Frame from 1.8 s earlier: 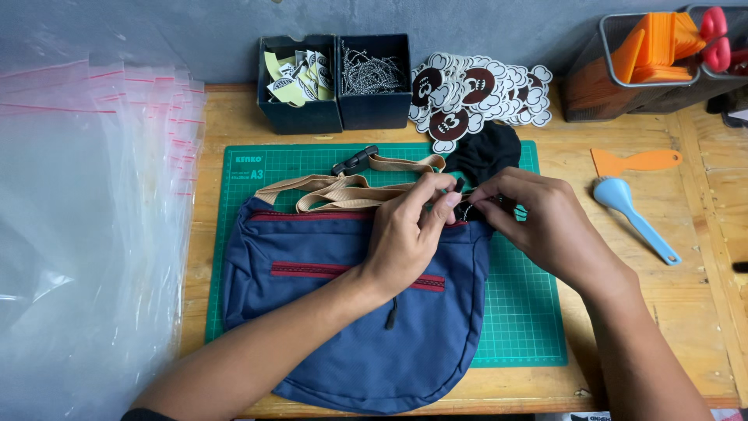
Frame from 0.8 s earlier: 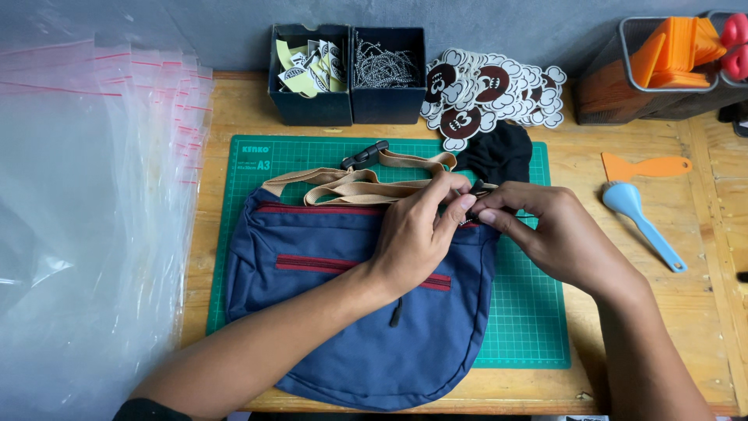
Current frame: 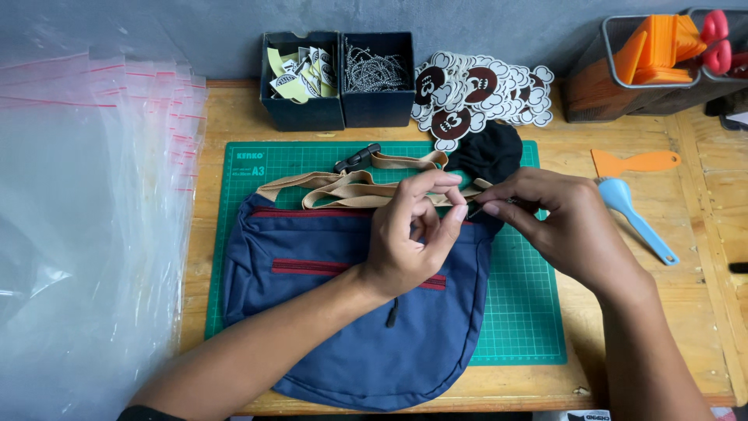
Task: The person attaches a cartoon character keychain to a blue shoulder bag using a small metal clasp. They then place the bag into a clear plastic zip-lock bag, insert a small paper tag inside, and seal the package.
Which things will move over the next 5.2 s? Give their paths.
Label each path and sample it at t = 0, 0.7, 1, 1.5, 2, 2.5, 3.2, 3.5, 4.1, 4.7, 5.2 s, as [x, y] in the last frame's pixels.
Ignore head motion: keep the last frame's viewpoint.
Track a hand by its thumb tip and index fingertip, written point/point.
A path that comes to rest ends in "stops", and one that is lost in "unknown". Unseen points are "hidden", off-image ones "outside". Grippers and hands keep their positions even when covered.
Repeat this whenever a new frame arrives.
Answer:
cartoon skull keychain tag: hidden hidden hidden hidden [537, 103] [502, 181] [494, 184] [492, 188] [498, 184] [509, 199] [505, 199]
small metal ball chain: [473, 208] [484, 209] [495, 193] [487, 209] [483, 202] [489, 206] [486, 210] [484, 212] [484, 208] stops
left hand: [461, 210]/[454, 183] [483, 219]/[485, 207] [484, 211]/[487, 212] [482, 213]/[487, 211] [478, 214]/[478, 211] [478, 213]/[477, 209] [481, 215]/[480, 215] [479, 214]/[478, 214] [480, 217]/[479, 215] [473, 209]/[475, 211] [474, 208]/[477, 208]
right hand: [487, 209]/[480, 206] [483, 210]/[479, 204] [511, 148]/[510, 150] [493, 93]/[505, 104] [560, 124]/[557, 123] [533, 181]/[521, 174] [522, 183]/[511, 177] [519, 184]/[512, 180] [528, 182]/[524, 178] [491, 213]/[495, 181] [486, 206]/[479, 179]

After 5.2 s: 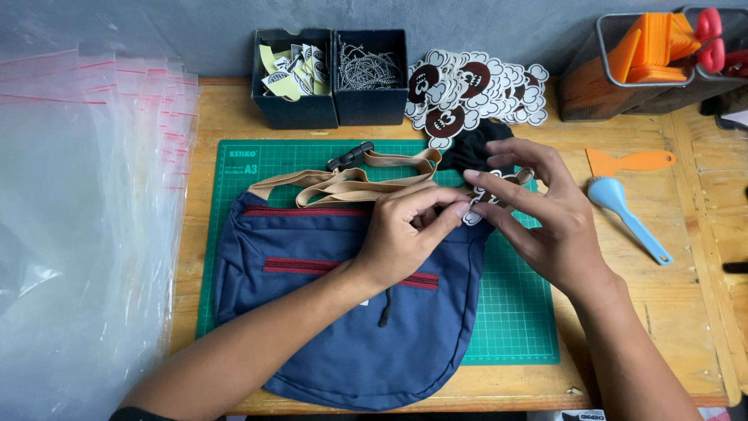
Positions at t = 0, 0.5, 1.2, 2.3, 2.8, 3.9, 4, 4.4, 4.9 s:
cartoon skull keychain tag: [496, 196] [488, 200] [476, 236] [480, 238] [480, 238] [478, 238] [478, 238] [476, 241] [484, 241]
small metal ball chain: [472, 202] [469, 203] [476, 206] [478, 200] [478, 203] [478, 211] [476, 211] [467, 222] [460, 223]
left hand: [465, 206]/[468, 206] [464, 205]/[469, 203] [461, 209]/[469, 199] [468, 211]/[476, 217] [473, 216]/[472, 219] [468, 214]/[469, 220] [469, 213]/[468, 223] [474, 225]/[462, 202] [460, 221]/[460, 220]
right hand: [478, 203]/[470, 176] [478, 204]/[474, 201] [508, 214]/[508, 214] [488, 193]/[494, 186] [486, 201]/[489, 169] [495, 208]/[486, 203] [492, 206]/[488, 205] [475, 204]/[475, 205] [469, 208]/[475, 211]

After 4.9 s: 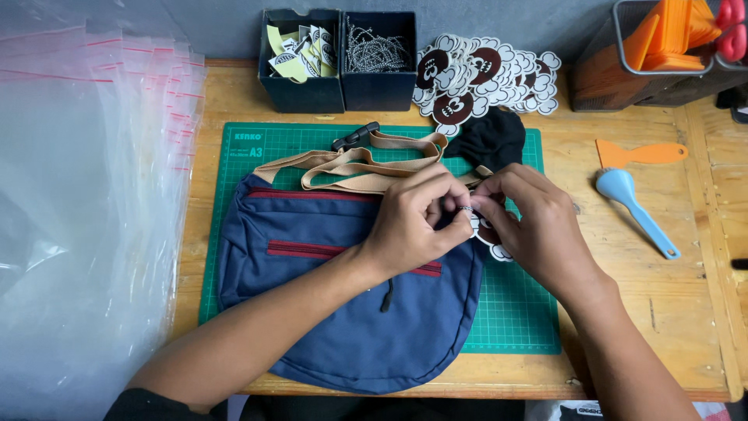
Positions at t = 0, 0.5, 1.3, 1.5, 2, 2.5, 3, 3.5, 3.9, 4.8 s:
cartoon skull keychain tag: [491, 228] [485, 217] [487, 222] [484, 223] [481, 223] [485, 223] [488, 227] [474, 233] stops
small metal ball chain: [467, 209] [474, 187] [474, 197] [475, 198] [470, 199] [466, 195] [467, 197] [469, 200] [466, 200] [474, 204]
left hand: [467, 208]/[468, 206] [466, 190]/[467, 183] [465, 195]/[471, 195] [466, 198]/[471, 197] [470, 203]/[466, 197] [463, 199]/[460, 197] [463, 198]/[465, 191] [467, 200]/[469, 196] [462, 202]/[465, 194] [468, 204]/[468, 199]
right hand: [477, 195]/[483, 198] [480, 193]/[481, 193] [482, 195]/[489, 186] [483, 191]/[487, 187] [478, 199]/[484, 196] [474, 199]/[469, 189] [477, 199]/[473, 193] [478, 201]/[483, 201] [472, 201]/[476, 203] [486, 207]/[485, 202]

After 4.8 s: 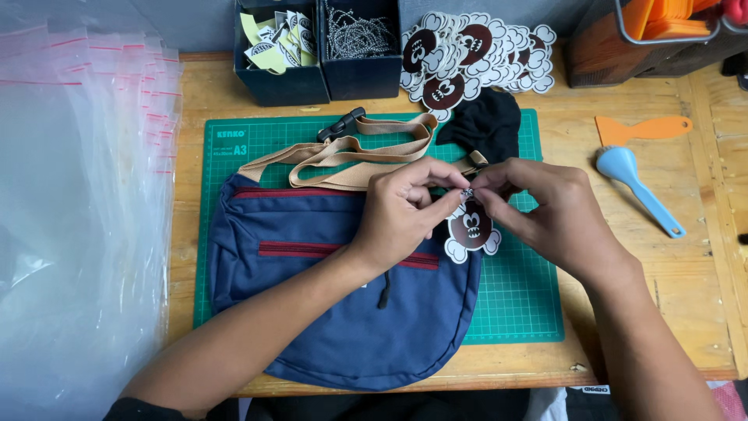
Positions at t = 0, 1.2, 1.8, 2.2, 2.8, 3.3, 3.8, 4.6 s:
cartoon skull keychain tag: [470, 225] [473, 222] [463, 230] [471, 229] [444, 238] [438, 243] [429, 247] [479, 265]
small metal ball chain: [467, 193] [481, 182] [469, 207] [483, 197] [463, 211] hidden hidden hidden
left hand: [461, 194]/[462, 189] [468, 194]/[465, 193] [449, 169]/[456, 187] [435, 156]/[451, 173] [408, 125]/[425, 162] [308, 223]/[316, 203] [318, 217]/[305, 197] [297, 240]/[296, 219]
right hand: [481, 196]/[479, 191] [500, 168]/[502, 178] [475, 222]/[470, 193] [486, 206]/[484, 193] [475, 207]/[470, 196] [444, 222]/[462, 235] [448, 214]/[450, 206] [350, 207]/[307, 115]

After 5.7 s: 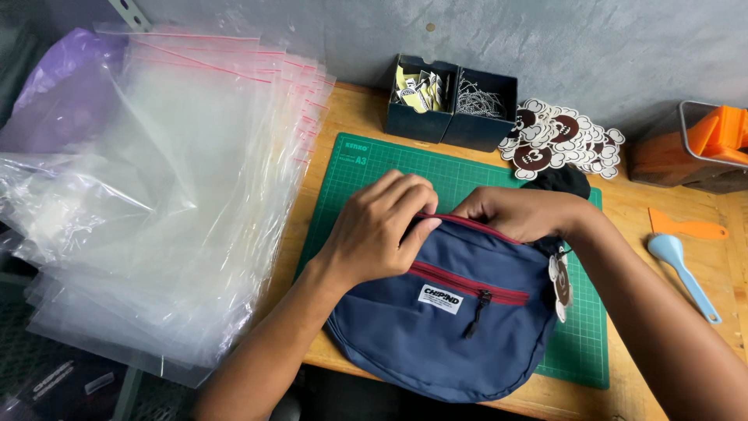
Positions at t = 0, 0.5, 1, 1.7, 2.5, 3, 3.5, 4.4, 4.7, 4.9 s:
navy blue shoulder bag: [442, 302] [435, 299] [446, 298] [463, 295] [471, 299] [477, 296] [470, 287] [475, 265] stops
left hand: [436, 221]/[428, 216] [437, 212]/[420, 212] [446, 207]/[431, 204] [430, 221]/[399, 232] [434, 230]/[413, 242] [430, 221]/[389, 224] [441, 201]/[443, 186] [466, 242]/[464, 194] [467, 244]/[469, 196] [469, 226]/[475, 184]
right hand: [450, 250]/[455, 257] [541, 241]/[522, 231] [559, 253]/[556, 280] [531, 244]/[565, 264] [540, 246]/[573, 267] [539, 241]/[580, 260] [531, 239]/[537, 229] [469, 248]/[478, 201] [468, 250]/[480, 202] [479, 235]/[490, 190]

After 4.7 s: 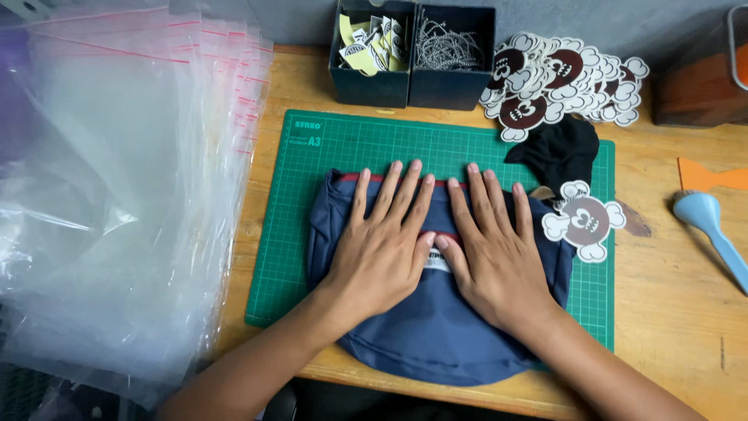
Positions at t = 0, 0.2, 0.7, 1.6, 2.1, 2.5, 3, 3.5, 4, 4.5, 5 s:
cartoon skull keychain tag: [583, 220] [583, 220] [583, 220] [546, 230] [539, 208] stops
clear plastic zip-lock bag: hidden hidden hidden hidden hidden [125, 194] [125, 194] [123, 187] [28, 218] [276, 160] [357, 131]
left hand: [435, 235]/[434, 177] [433, 216]/[436, 162] [472, 313]/[454, 198] [474, 297]/[478, 212] [465, 262]/[469, 203] [432, 233]/[435, 204] [213, 206]/[220, 208] [108, 263]/[111, 239] [111, 279]/[85, 248] [383, 178]/[386, 132] [435, 207]/[450, 149]
right hand: [438, 241]/[449, 182] [449, 222]/[461, 165] [438, 244]/[452, 184] [572, 218]/[574, 210] [544, 225]/[543, 190] [447, 280]/[433, 218] [436, 275]/[416, 232] [250, 295]/[211, 265] [157, 232]/[122, 197] [461, 184]/[442, 176] [454, 202]/[444, 173]

